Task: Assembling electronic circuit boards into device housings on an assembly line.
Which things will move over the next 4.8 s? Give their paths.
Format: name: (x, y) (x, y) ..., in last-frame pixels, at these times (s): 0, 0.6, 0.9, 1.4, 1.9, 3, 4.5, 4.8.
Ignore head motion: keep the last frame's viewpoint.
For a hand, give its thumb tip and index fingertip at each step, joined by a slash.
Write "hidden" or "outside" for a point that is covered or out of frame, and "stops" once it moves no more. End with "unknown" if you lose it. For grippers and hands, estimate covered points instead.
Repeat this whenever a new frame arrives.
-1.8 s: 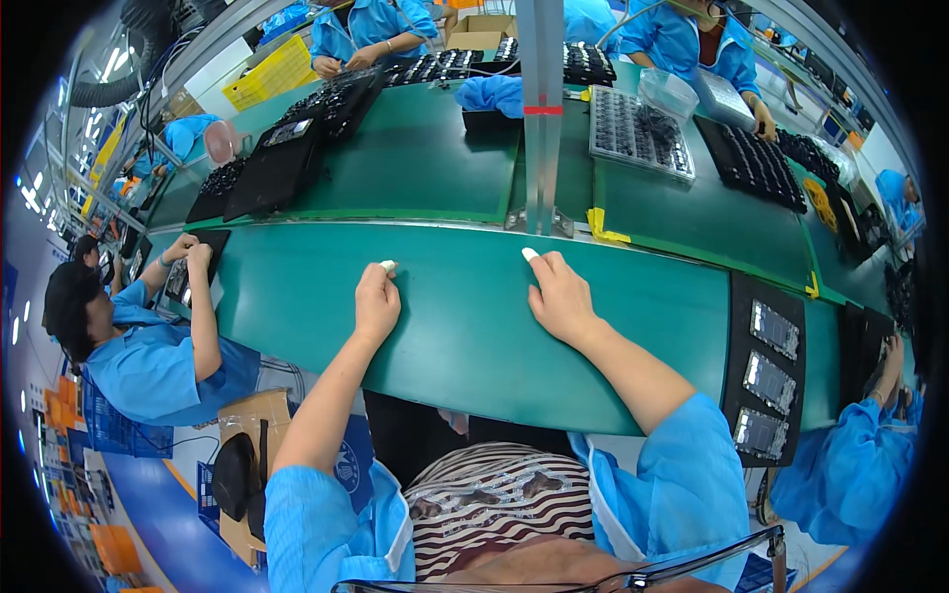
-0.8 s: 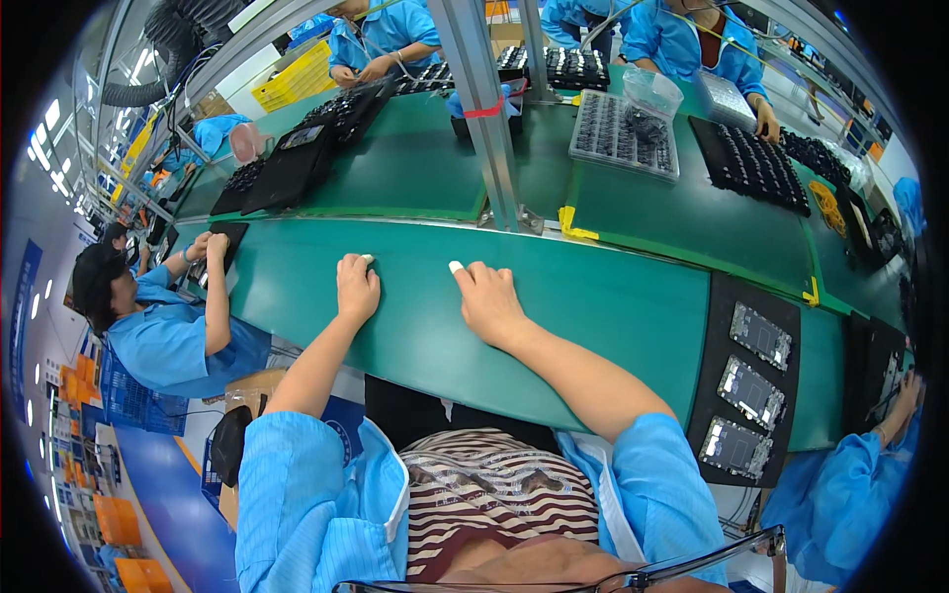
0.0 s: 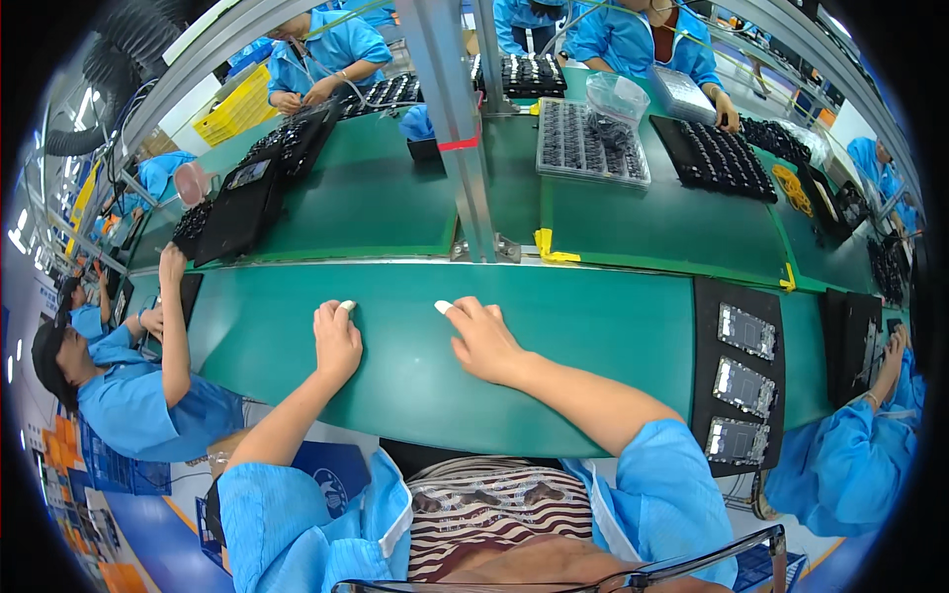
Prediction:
left hand: (347, 326)/(349, 307) (394, 332)/(392, 323) (416, 352)/(416, 339) (412, 337)/(411, 326) (498, 286)/(511, 275) (516, 278)/(517, 265) stops
right hand: (459, 339)/(444, 311) (494, 335)/(477, 303) (509, 338)/(499, 301) (495, 335)/(477, 300) (487, 309)/(484, 291) (491, 304)/(489, 278) (485, 310)/(484, 277) (487, 311)/(485, 280)

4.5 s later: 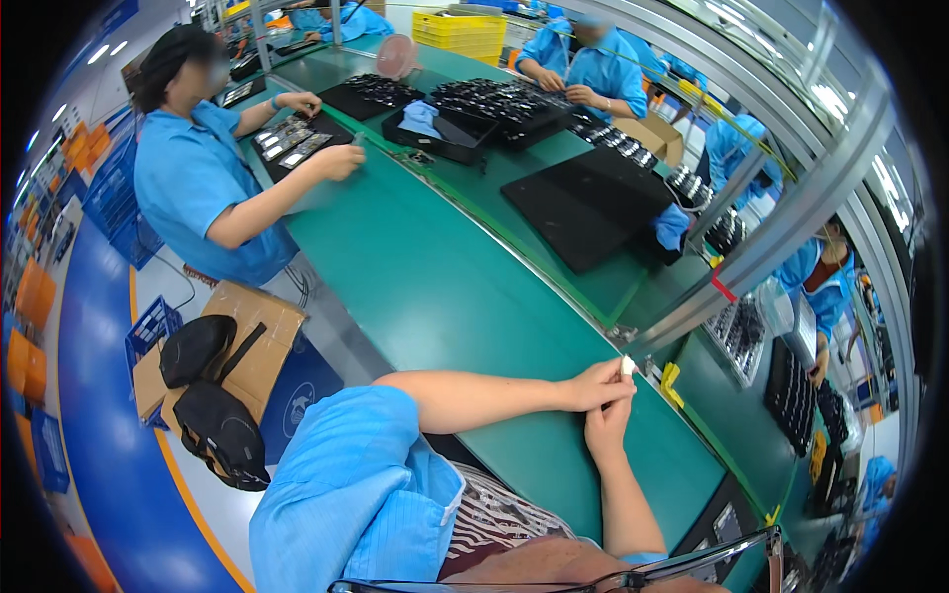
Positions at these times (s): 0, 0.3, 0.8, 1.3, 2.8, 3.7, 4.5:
left hand: (630, 391)/(637, 373) (631, 388)/(637, 372) (638, 396)/(634, 384) (634, 396)/(626, 386) (333, 516)/(374, 515) (393, 546)/(412, 537) (428, 543)/(437, 536)

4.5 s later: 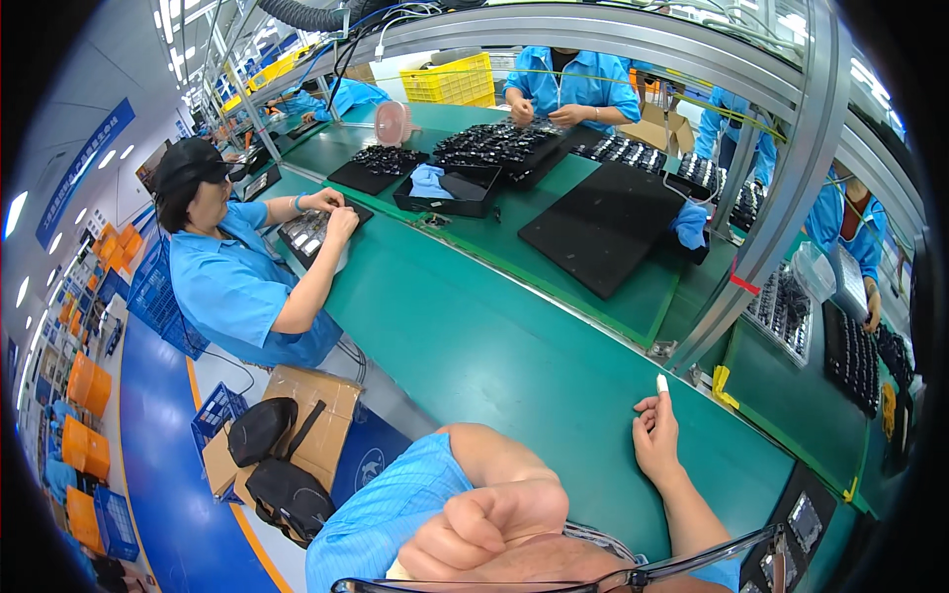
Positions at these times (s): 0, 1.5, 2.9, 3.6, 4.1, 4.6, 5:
left hand: (453, 586)/(466, 579) (363, 572)/(333, 537) (666, 539)/(708, 512) (688, 561)/(703, 537) (695, 550)/(705, 530) (577, 408)/(580, 383) (463, 325)/(444, 306)
right hand: (639, 421)/(660, 378) (637, 422)/(658, 378) (649, 415)/(665, 381) (654, 412)/(661, 387) (657, 399)/(666, 373) (651, 394)/(657, 370) (649, 398)/(656, 371)

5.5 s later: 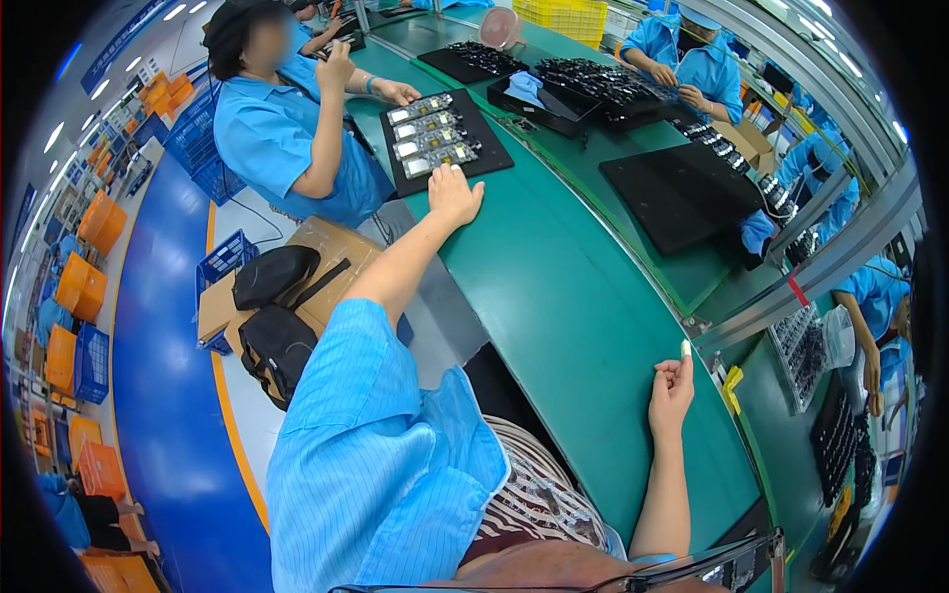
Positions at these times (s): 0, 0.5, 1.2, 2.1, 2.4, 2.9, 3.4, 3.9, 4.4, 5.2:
black foam tray: (445, 142) (489, 196) (556, 293) (550, 300) stops
circuit board: (440, 159) (516, 216) (628, 301) (664, 283) (706, 326) (691, 343) (690, 341) (682, 338) (683, 339) (664, 334)
left hand: (482, 185)/(458, 174) (551, 260)/(518, 237) (571, 359)/(580, 319) (566, 310)/(566, 304) (576, 350)/(584, 346) (563, 359)/(568, 356) (562, 352)/(559, 354) (562, 349)/(555, 352) (570, 351)/(562, 354) (569, 344)/(554, 345)
right hand: (662, 371)/(682, 346) (660, 372)/(682, 344) (645, 378)/(640, 360) (622, 345)/(642, 310) (641, 342)/(631, 322) (641, 348)/(627, 332) (639, 352)/(633, 321) (631, 356)/(628, 320) (631, 354)/(620, 328) (621, 354)/(613, 335)

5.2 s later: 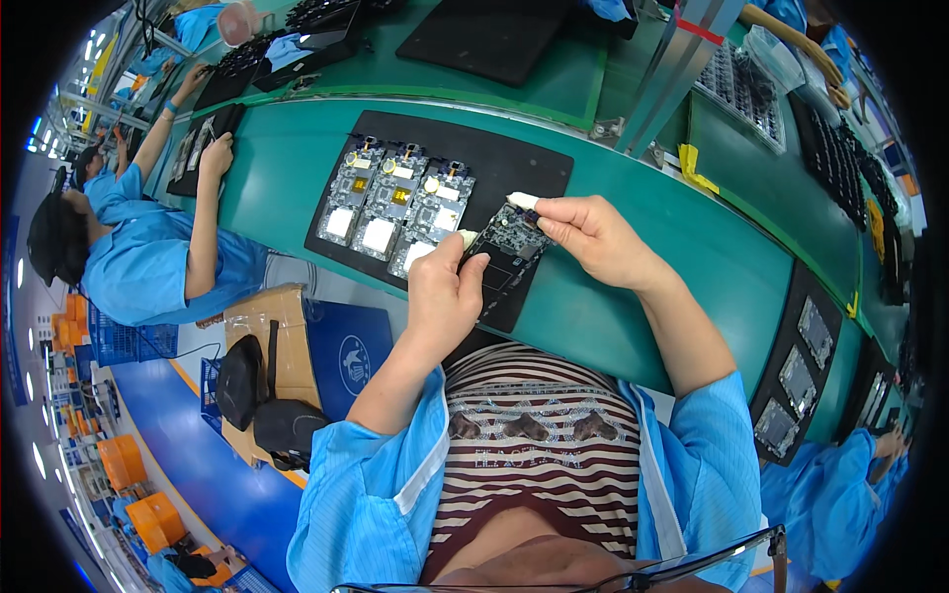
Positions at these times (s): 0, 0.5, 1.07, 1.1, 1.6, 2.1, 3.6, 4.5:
circuit board: (500, 256) (497, 255) (508, 258) (507, 262) (514, 271) stops
circuit board: (434, 213) (434, 213) (434, 213) (434, 213) (433, 213) (416, 202) (509, 252) (499, 249)
left hand: (480, 254)/(464, 268) (484, 250)/(470, 265) (497, 239)/(492, 236) (501, 236)/(496, 230) (467, 221)/(441, 210) (420, 203)/(417, 198) (492, 249)/(488, 245) (482, 247)/(471, 253)
right hand: (537, 228)/(516, 212) (536, 225)/(523, 218) (540, 209)/(527, 208) (541, 205)/(527, 202) (570, 173)/(564, 159) (568, 174)/(563, 150) (539, 212)/(511, 200) (526, 229)/(510, 220)

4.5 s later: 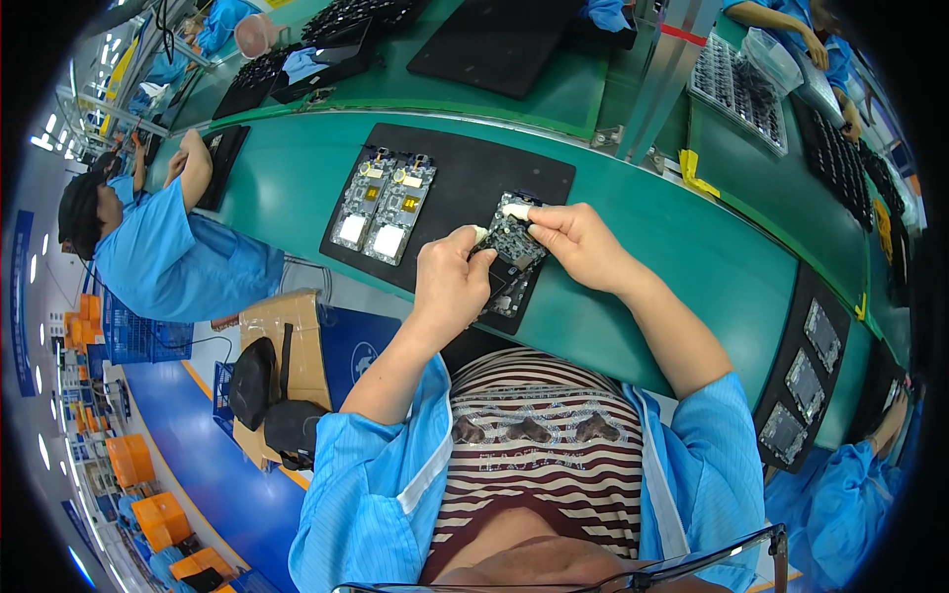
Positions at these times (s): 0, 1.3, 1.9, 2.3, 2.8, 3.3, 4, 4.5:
black foam tray: (449, 225) (449, 225) (449, 225) (449, 225) (472, 222) (556, 248) (550, 253) (550, 253)
circuit board: (501, 252) (510, 249) (457, 231) (579, 281) stops
circuit board: (363, 199) (363, 199) (363, 199) (363, 199) (379, 199) (470, 235) (436, 234) (439, 248)
left hand: (488, 252)/(477, 258) (496, 240)/(488, 246) (448, 205)/(449, 206) (448, 205)/(434, 197) (373, 194)/(350, 196) (497, 249)/(459, 234) (434, 221)/(429, 209) (434, 228)/(430, 218)
right hand: (529, 235)/(514, 226) (538, 220)/(529, 218) (557, 188)/(558, 156) (563, 196)/(575, 153) (580, 204)/(602, 180) (694, 237)/(717, 221) (699, 231)/(731, 207) (602, 237)/(591, 196)

